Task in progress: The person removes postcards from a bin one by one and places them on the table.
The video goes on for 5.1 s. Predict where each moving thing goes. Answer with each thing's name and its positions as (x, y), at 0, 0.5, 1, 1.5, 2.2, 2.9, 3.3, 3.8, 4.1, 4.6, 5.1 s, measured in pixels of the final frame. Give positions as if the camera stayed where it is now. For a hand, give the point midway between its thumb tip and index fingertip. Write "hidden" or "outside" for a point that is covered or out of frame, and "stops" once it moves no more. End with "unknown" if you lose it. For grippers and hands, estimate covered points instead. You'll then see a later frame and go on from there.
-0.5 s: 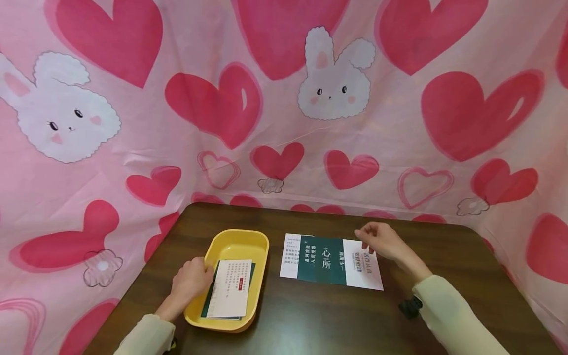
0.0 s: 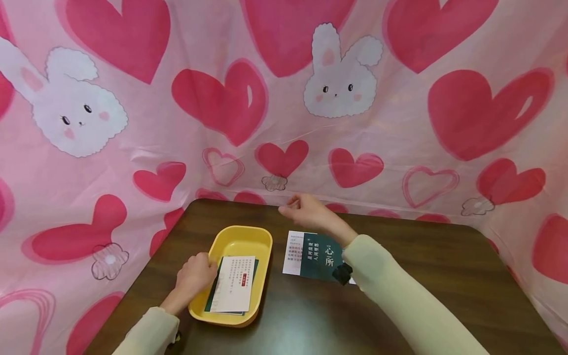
cream postcard with red label: (233, 284) (233, 284) (233, 284) (231, 285) (230, 283) (226, 280) (229, 277) (240, 265) (252, 251) (279, 254) (291, 278)
right hand: (284, 211) (246, 241) (232, 278) (233, 275) (242, 270) (237, 266) (233, 269) (246, 258) (264, 246) (296, 254) (308, 278)

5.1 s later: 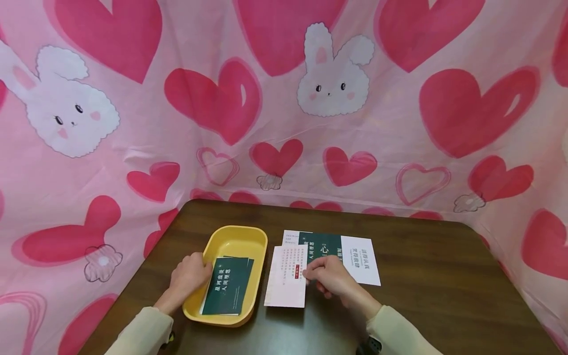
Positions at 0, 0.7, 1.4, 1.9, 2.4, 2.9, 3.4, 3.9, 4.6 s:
cream postcard with red label: (287, 276) (285, 303) (288, 307) (288, 305) (287, 304) (286, 305) (286, 305) (286, 306) (273, 319)
right hand: (303, 276) (304, 309) (309, 319) (311, 318) (311, 318) (311, 317) (311, 318) (311, 318) (295, 272)

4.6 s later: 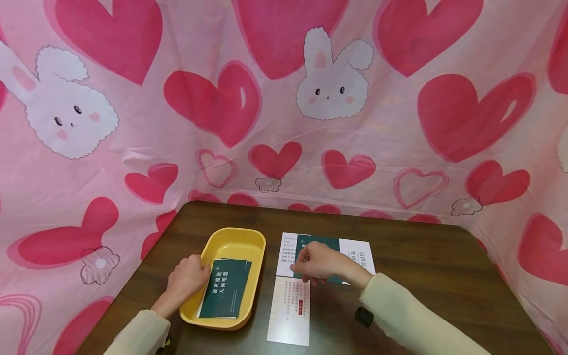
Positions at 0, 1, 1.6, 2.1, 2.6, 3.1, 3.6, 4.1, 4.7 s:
dark green postcard with white text: (224, 288) (224, 288) (224, 288) (224, 288) (220, 290) (224, 289) (221, 280) (222, 275) (225, 274)
right hand: (293, 275) (245, 228) (229, 252) (223, 277) (226, 276) (233, 274) stops

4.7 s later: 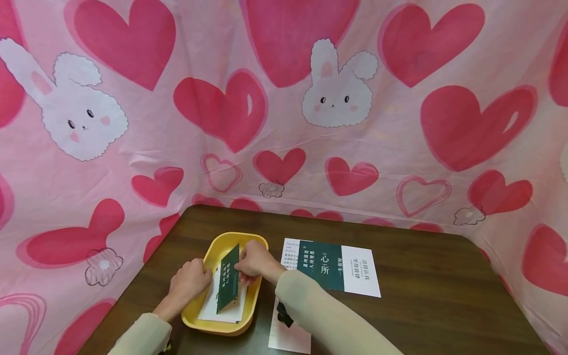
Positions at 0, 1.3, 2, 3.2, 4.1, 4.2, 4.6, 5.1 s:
dark green postcard with white text: (228, 278) (255, 271) (276, 281) (298, 304) (306, 315) stops
right hand: (235, 274) (268, 271) (290, 283) (315, 308) (324, 321) (325, 322) (327, 324) (327, 326)

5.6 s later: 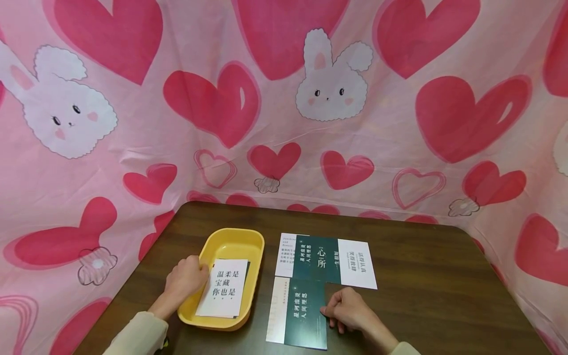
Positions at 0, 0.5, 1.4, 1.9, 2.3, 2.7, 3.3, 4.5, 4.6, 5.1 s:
right hand: (326, 319) (326, 319) (326, 319) (326, 319) (326, 318) (319, 313) (279, 274) (235, 263) (232, 269) (227, 280)

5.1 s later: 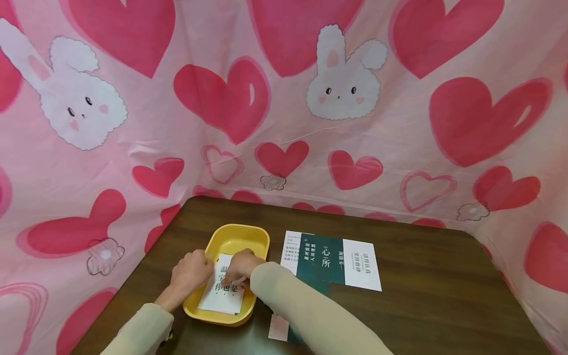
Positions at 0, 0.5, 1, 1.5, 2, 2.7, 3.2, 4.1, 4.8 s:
white postcard with large dark characters: (224, 284) (224, 285) (225, 283) (223, 280) (225, 276) (240, 265) (260, 269) (306, 275) (327, 301)
right hand: (231, 277) (231, 275) (238, 269) (234, 267) (229, 269) (248, 260) (272, 262) (321, 274) (344, 304)

